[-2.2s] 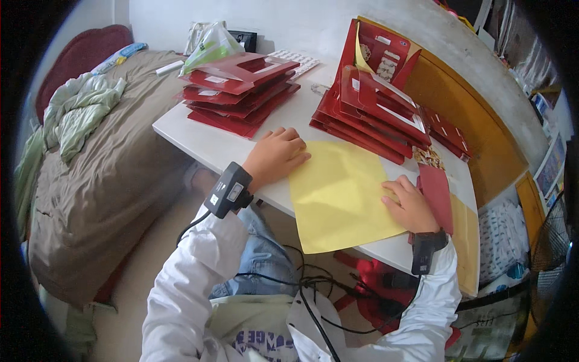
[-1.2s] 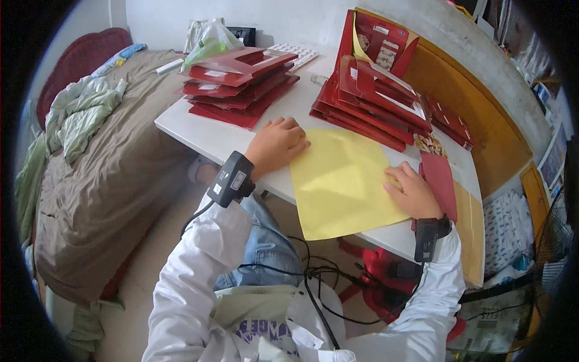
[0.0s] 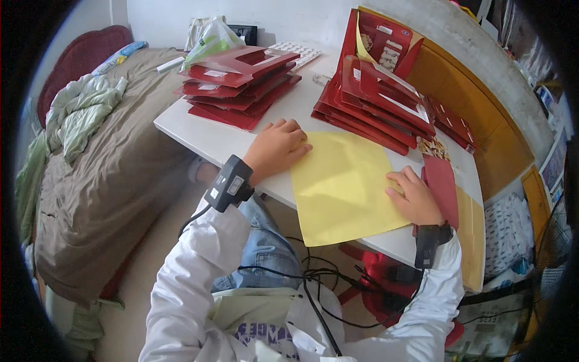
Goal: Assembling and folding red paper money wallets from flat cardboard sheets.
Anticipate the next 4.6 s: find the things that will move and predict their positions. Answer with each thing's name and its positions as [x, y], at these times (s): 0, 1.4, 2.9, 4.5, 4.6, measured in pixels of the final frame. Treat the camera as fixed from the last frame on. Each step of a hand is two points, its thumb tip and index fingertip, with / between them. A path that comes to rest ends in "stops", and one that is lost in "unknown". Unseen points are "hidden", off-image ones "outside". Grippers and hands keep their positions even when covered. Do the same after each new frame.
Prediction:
left hand: [306, 147]/[302, 141] [315, 154]/[308, 138] [299, 128]/[298, 122] [313, 170]/[319, 153] [312, 169]/[319, 151]
right hand: [389, 191]/[390, 177] [381, 198]/[387, 181] [412, 176]/[418, 155] [383, 188]/[388, 164] [380, 190]/[384, 166]

